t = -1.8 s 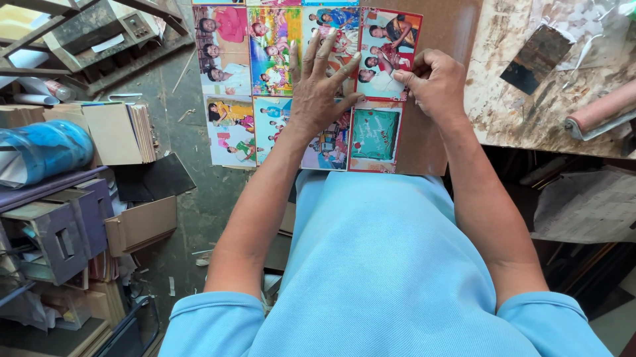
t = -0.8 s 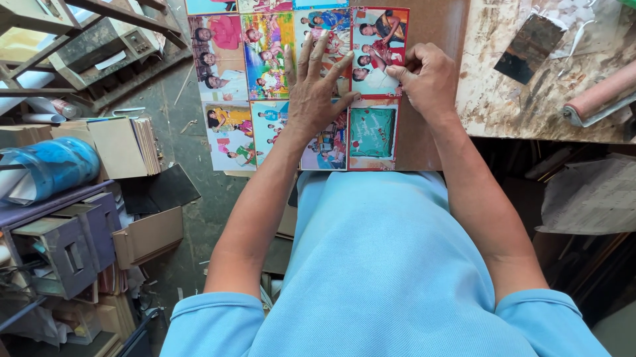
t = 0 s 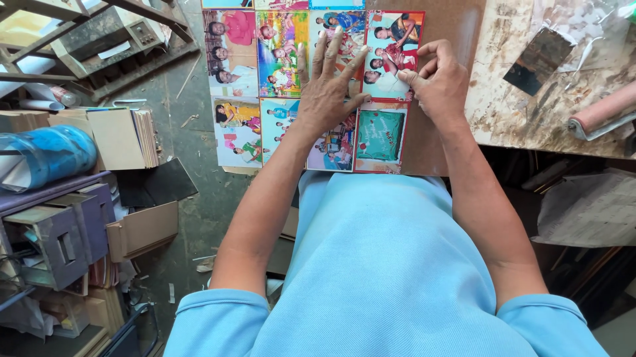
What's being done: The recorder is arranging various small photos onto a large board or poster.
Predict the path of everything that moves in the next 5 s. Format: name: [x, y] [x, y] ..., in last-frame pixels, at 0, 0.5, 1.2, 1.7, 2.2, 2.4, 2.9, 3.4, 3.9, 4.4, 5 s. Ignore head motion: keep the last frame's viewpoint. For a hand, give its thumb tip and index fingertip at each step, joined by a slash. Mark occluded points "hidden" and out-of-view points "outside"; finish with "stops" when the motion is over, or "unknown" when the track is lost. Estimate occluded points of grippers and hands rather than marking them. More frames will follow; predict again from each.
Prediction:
red-bordered photo of a family in white, red and dark clothes: [392, 56] [395, 57] [396, 55] [396, 53] [397, 56] [398, 57] [398, 58] [397, 58] [398, 58] [394, 43] [394, 43]
left hand: [371, 101]/[367, 49] [380, 39]/outside [379, 32]/outside [379, 31]/outside [377, 32]/outside [375, 30]/outside [377, 33]/outside [370, 28]/outside [376, 19]/outside [429, 32]/outside [370, 16]/outside
right hand: [402, 73]/[422, 55] [416, 53]/[424, 45] [400, 65]/[425, 47] [400, 65]/[425, 45] [401, 67]/[426, 48] [399, 69]/[425, 48] [391, 100]/[414, 58] [389, 104]/[411, 58] [390, 93]/[414, 58] [406, 92]/[427, 77] [442, 61]/[446, 66]

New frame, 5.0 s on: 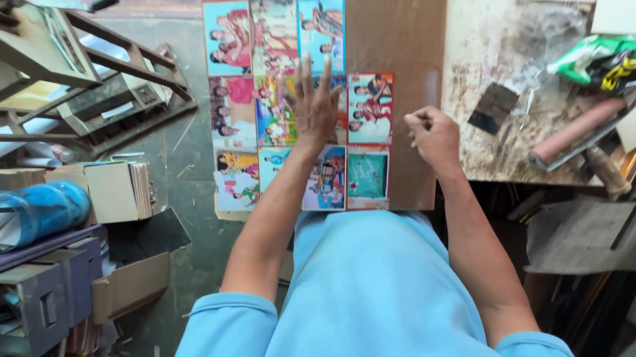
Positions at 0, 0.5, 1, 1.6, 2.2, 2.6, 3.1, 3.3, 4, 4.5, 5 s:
blue-bordered group photo: hidden hidden outside [374, 6] [368, 17] [360, 25] [359, 28] [358, 29] [360, 30] [360, 32] [360, 36]
left hand: [342, 87]/[332, 60] [320, 71]/[315, 85] [306, 64]/[295, 49] [338, 72]/[306, 45] [331, 74]/[325, 44] [338, 69]/[327, 42] [342, 72]/[338, 40] [342, 73]/[341, 45] [356, 77]/[340, 44] stops
right hand: [405, 119]/[409, 122] outside/[462, 0] outside [388, 49]/[387, 48] [384, 54]/[386, 59] [378, 58]/[381, 62] [375, 61]/[379, 64] [375, 61]/[378, 64] [371, 67]/[386, 70] stops

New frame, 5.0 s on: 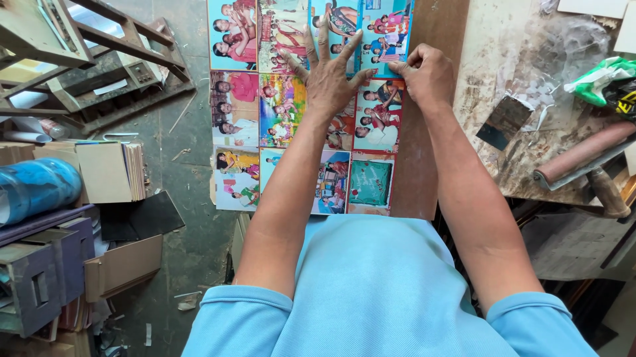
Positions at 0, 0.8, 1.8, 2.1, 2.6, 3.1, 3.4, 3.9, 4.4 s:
left hand: [373, 74]/[359, 35] [373, 76]/[359, 35] [375, 31]/outside [407, 31]/outside [395, 63]/[405, 21] [370, 16]/outside [363, 19]/outside [357, 19]/outside [339, 21]/[341, 0]
right hand: [391, 65]/[409, 69] [398, 78]/[429, 72] [397, 72]/[426, 67] [396, 63]/[424, 57] [399, 63]/[423, 55] [454, 10]/[447, 26] outside outside outside

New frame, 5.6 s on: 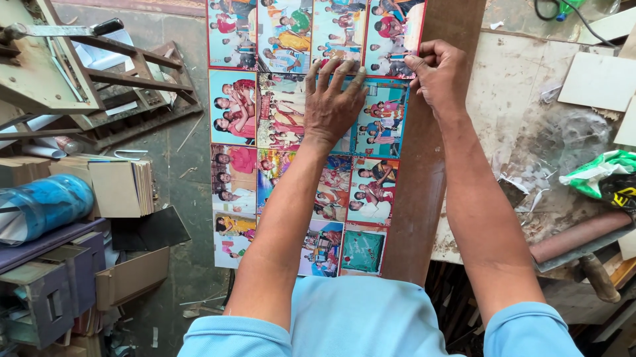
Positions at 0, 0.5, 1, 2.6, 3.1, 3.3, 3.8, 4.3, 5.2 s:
red-bordered photo of people in blue and pink: hidden hidden hidden hidden hidden hidden hidden [467, 8] outside
left hand: [365, 88]/[362, 69] [369, 93]/[365, 73] [377, 103]/[374, 77] [376, 105]/[363, 69] [377, 102]/[362, 64] [368, 106]/[355, 69] [366, 107]/[353, 72] [366, 106]/[354, 73] [370, 108]/[356, 73]
right hand: [408, 57]/[412, 52] [403, 60]/[417, 54] [380, 75]/[418, 47] unknown

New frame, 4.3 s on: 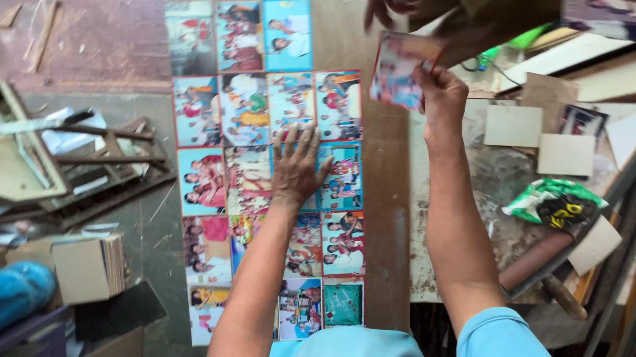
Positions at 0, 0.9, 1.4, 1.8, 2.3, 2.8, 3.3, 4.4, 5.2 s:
red-bordered photo of people in blue and pink: [403, 71] [341, 49] [339, 49] [339, 49] [341, 50] [339, 30] [340, 31] [339, 36] [343, 40]
left hand: [331, 157]/[316, 130] [335, 159]/[318, 129] [336, 159]/[319, 129] [337, 159]/[319, 129] [337, 158]/[319, 128] [347, 114]/[328, 89] [348, 86]/[328, 59] [348, 85]/[331, 65] [360, 94]/[344, 74]
right hand: [421, 64]/[424, 70] [358, 36]/[360, 40] [354, 38]/[359, 41] [353, 37]/[368, 43] [352, 40]/[369, 42] [348, 40]/[365, 39] [352, 36]/[362, 38] [350, 36]/[359, 35] [353, 39]/[363, 39]

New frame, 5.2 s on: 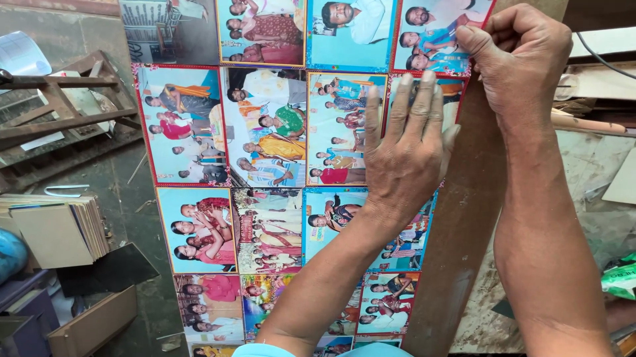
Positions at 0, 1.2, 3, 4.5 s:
left hand: [454, 126]/[433, 89] [455, 127]/[442, 77] [410, 111]/[371, 77] [297, 352]/[283, 342]
right hand: [462, 27]/[478, 30] [451, 43]/[485, 22] [399, 49]/outside [520, 353]/[521, 305]

